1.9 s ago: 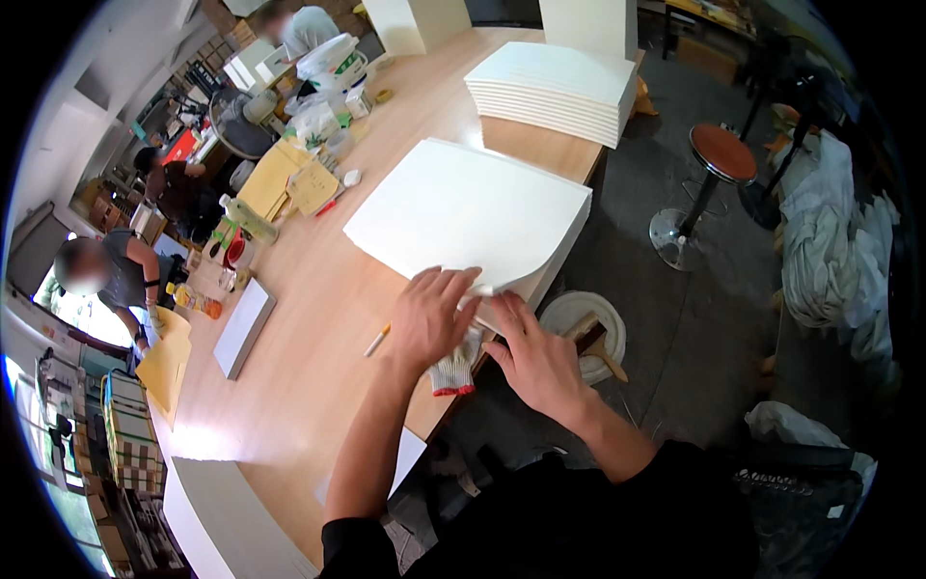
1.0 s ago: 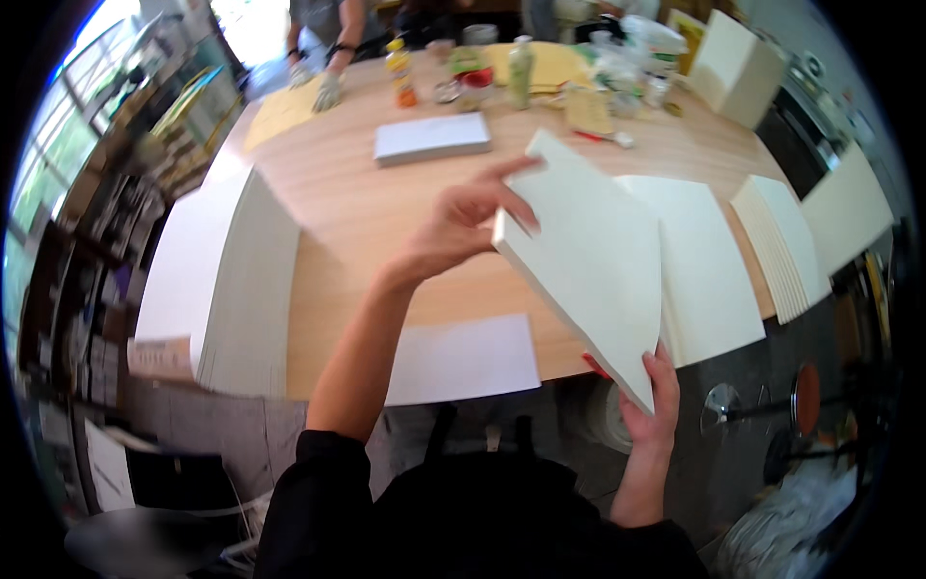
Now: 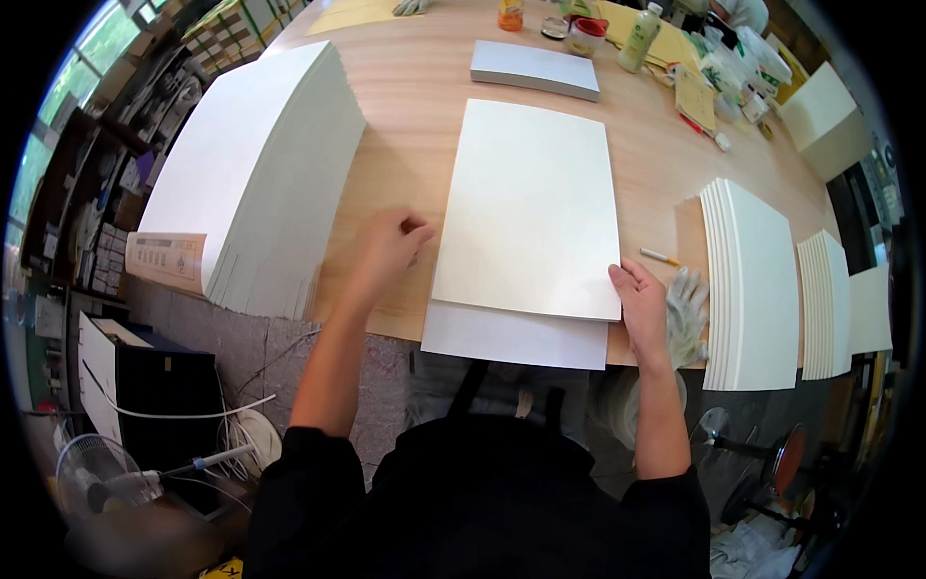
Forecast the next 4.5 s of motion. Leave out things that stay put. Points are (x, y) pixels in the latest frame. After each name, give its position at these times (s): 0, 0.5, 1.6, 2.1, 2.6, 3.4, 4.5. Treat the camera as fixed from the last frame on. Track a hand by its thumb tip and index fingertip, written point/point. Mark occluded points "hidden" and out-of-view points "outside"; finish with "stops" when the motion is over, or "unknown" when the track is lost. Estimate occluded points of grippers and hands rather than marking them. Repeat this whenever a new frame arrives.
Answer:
white paper pad: (530, 207) (558, 210) (569, 203) (547, 201) (546, 187) (567, 195) (515, 182)
white work glove with red cuff: (686, 316) (686, 316) (686, 316) (686, 316) (686, 316) (686, 316) (429, 251)
brown printed label strip with white back: (514, 336) (514, 336) (544, 336) (534, 319) (525, 293) (534, 294) (548, 296)
left hand: (429, 228)/(425, 235) (416, 324)/(416, 292) (503, 368)/(521, 299) (510, 346)/(523, 283) (477, 286)/(462, 272) (500, 281)/(575, 275) (516, 277)/(583, 275)
right hand: (613, 266)/(610, 256) (607, 289)/(610, 272) (614, 327)/(617, 300) (570, 340)/(577, 308) (579, 291)/(599, 291) (599, 283)/(608, 282) (437, 328)/(438, 315)

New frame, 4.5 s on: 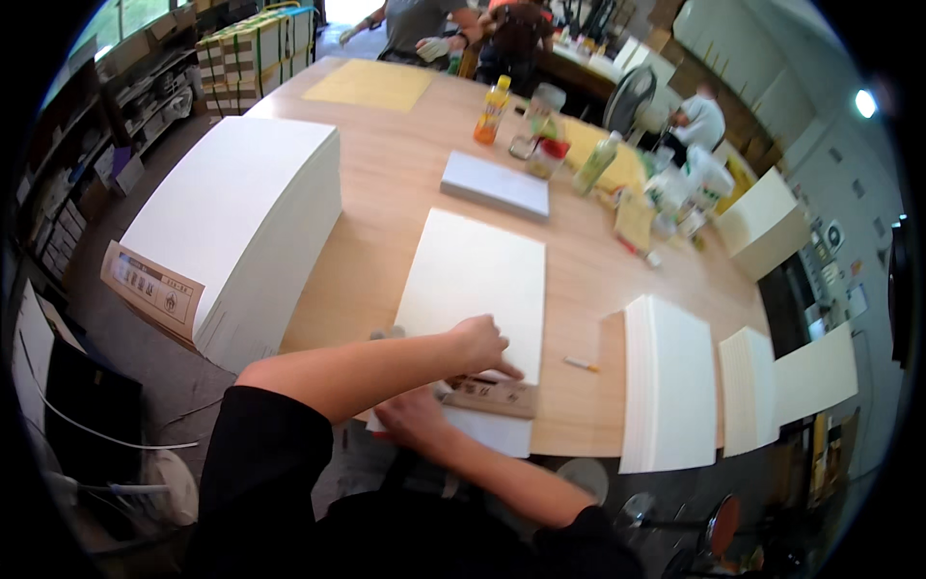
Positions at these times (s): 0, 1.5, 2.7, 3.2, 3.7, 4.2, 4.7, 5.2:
white paper pad: (475, 297) (234, 167) (255, 186) stops
white paper pad: (680, 384) (680, 384) (680, 384) (685, 403) (689, 373) (559, 333) (483, 314) (477, 312)
white work glove with red cuff: (388, 340) (592, 420) stops
brown printed label strip with white back: (485, 394) (194, 267) (180, 279) stops
left hand: (457, 374)/(517, 378) (136, 252)/(131, 219) (645, 407)/(666, 399) (630, 441)/(652, 446) (670, 395)/(679, 385) (522, 278)/(539, 274) (414, 318)/(402, 333) (374, 364)/(372, 348)
right hand: (383, 409)/(385, 397) (327, 166)/(313, 162) (588, 454)/(593, 448) (600, 471)/(622, 464) (617, 471)/(624, 467) (610, 436)/(603, 406) (548, 383)/(542, 375) (543, 384)/(541, 379)

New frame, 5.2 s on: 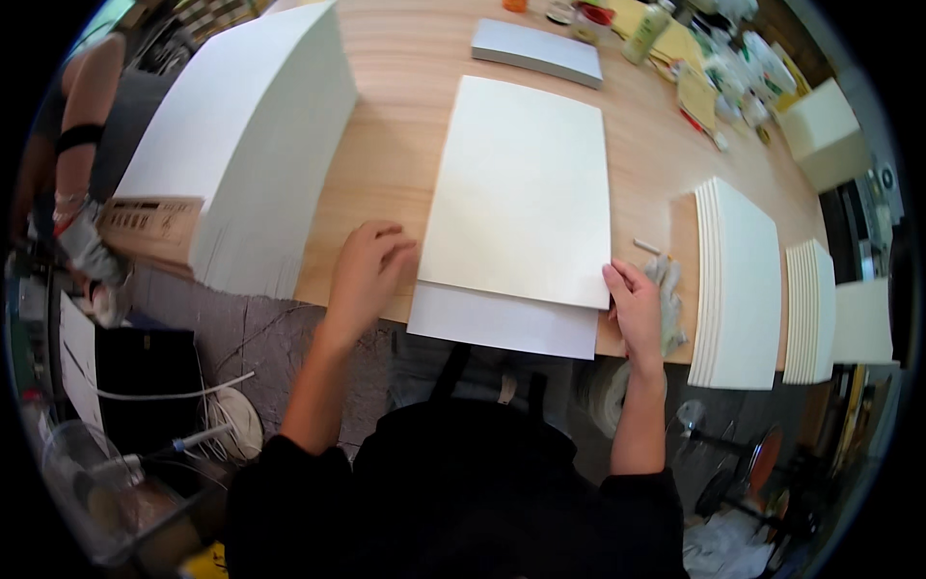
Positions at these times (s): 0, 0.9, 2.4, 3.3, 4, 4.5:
white paper pad: (524, 188) (533, 185) (529, 177) (525, 169) (544, 164) (348, 104)
white work glove with red cuff: (667, 301) (667, 301) (651, 304) (467, 284) (655, 306) (657, 324)
brown printed label strip with white back: (502, 321) (502, 321) (515, 275) (533, 272) (534, 252) (321, 201)
left hand: (409, 257)/(405, 240) (482, 330)/(506, 272) (502, 257)/(577, 266) (480, 255)/(575, 257) (487, 256)/(494, 247) (233, 186)/(243, 171)
right hand: (605, 268)/(601, 263) (604, 273)/(602, 264) (643, 293)/(652, 284) (412, 300)/(414, 290) (655, 290)/(657, 285) (449, 134)/(434, 115)

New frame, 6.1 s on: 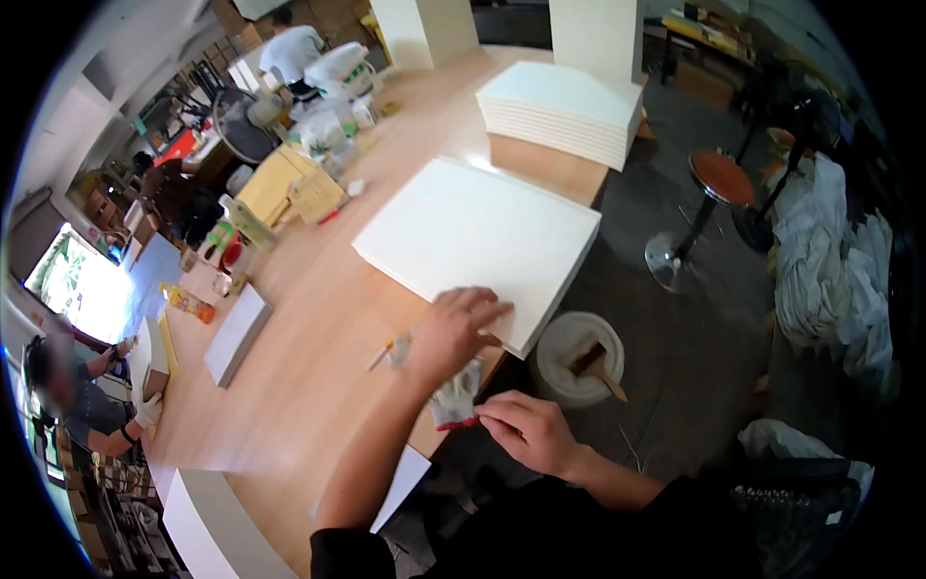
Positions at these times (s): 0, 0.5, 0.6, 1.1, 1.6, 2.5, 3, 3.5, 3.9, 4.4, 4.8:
white paper pad: (480, 243) (481, 235) (470, 230) (441, 266) (299, 367) (337, 400) (326, 419) (320, 420) (313, 412) stops
brown printed label strip with white back: (401, 485) (401, 485) (401, 485) (401, 485) (401, 485) (401, 485) (401, 485) (401, 485) (400, 474) (372, 468) (370, 467)
left hand: (494, 340)/(503, 304) (496, 323)/(497, 281) (493, 306)/(491, 293) (368, 331)/(361, 294) (209, 480)/(220, 460) (308, 496)/(308, 494) (357, 532)/(327, 518) (353, 526)/(316, 514) (401, 506)/(358, 469) (356, 502)/(344, 496) (352, 485)/(338, 491)
right hand: (490, 419)/(485, 411) (506, 371)/(524, 315) (506, 367)/(523, 312) (579, 286)/(519, 315) (360, 372)/(338, 361) (387, 392)/(392, 388) (394, 404)/(392, 396) (394, 405)/(395, 397) (415, 423)/(404, 399) (404, 438)/(401, 423) (390, 428)/(400, 418)

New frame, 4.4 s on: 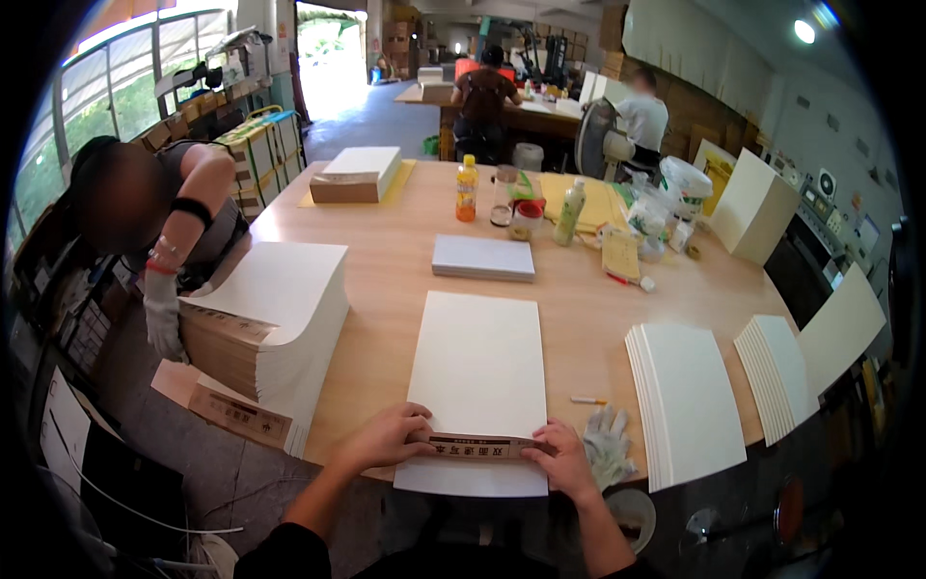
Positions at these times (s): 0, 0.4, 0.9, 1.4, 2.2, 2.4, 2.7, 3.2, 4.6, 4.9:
white paper pad: (479, 369) (478, 370) (479, 371) (474, 373) (476, 361) (480, 362) (477, 368) (462, 343) (275, 346) (275, 346)
white work glove with red cuff: (608, 444) (608, 444) (608, 444) (579, 447) (476, 442) (611, 433) (599, 436) (606, 457) stops
brown printed label strip with white back: (477, 449) (477, 445) (491, 443) (478, 443) (513, 443) (487, 443) (495, 442) (458, 387) (241, 417) (241, 417)
left hand: (432, 453)/(426, 439) (444, 440)/(426, 431) (467, 427)/(520, 429) (450, 435)/(520, 434) (459, 433)/(525, 435) (473, 429)/(525, 429) (456, 452)/(467, 437) (398, 345)/(402, 340) (432, 350)/(439, 321) (656, 453)/(670, 442)
right hand: (524, 456)/(533, 446) (525, 441)/(542, 444) (554, 425)/(557, 419) (587, 445)/(587, 435) (481, 467)/(480, 465) (602, 450)/(601, 446) (593, 442)/(598, 431) (506, 356)/(491, 357) (500, 506)/(489, 500) (600, 498)/(604, 489)

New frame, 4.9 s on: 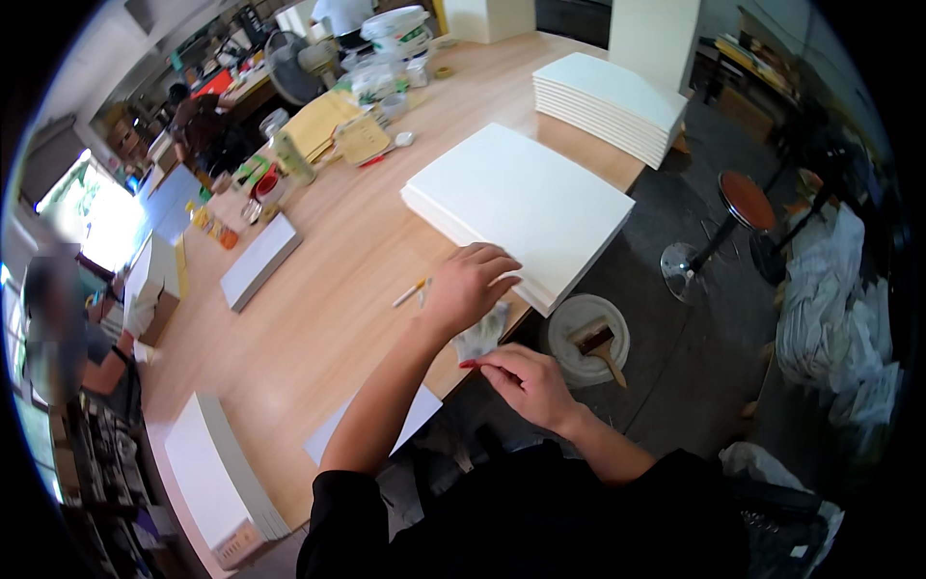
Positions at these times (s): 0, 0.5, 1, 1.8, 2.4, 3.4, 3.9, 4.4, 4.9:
white paper pad: (524, 203) (528, 200) (509, 183) (328, 330) (328, 351) (327, 357) (328, 358) (325, 358) (316, 362)
left hand: (513, 283)/(517, 263) (521, 280)/(534, 266) (465, 221)/(462, 206) (274, 391)/(297, 386) (303, 420)/(309, 425) (343, 474)/(319, 455) (343, 471)/(321, 455) (343, 473)/(313, 452) (389, 452)/(360, 407)
right hand: (487, 372)/(484, 361) (515, 350)/(530, 339) (557, 308)/(538, 306) (394, 317)/(382, 313) (400, 336)/(401, 332) (410, 348)/(412, 339) (411, 347)/(414, 336) (409, 344)/(413, 335) (450, 369)/(439, 340)

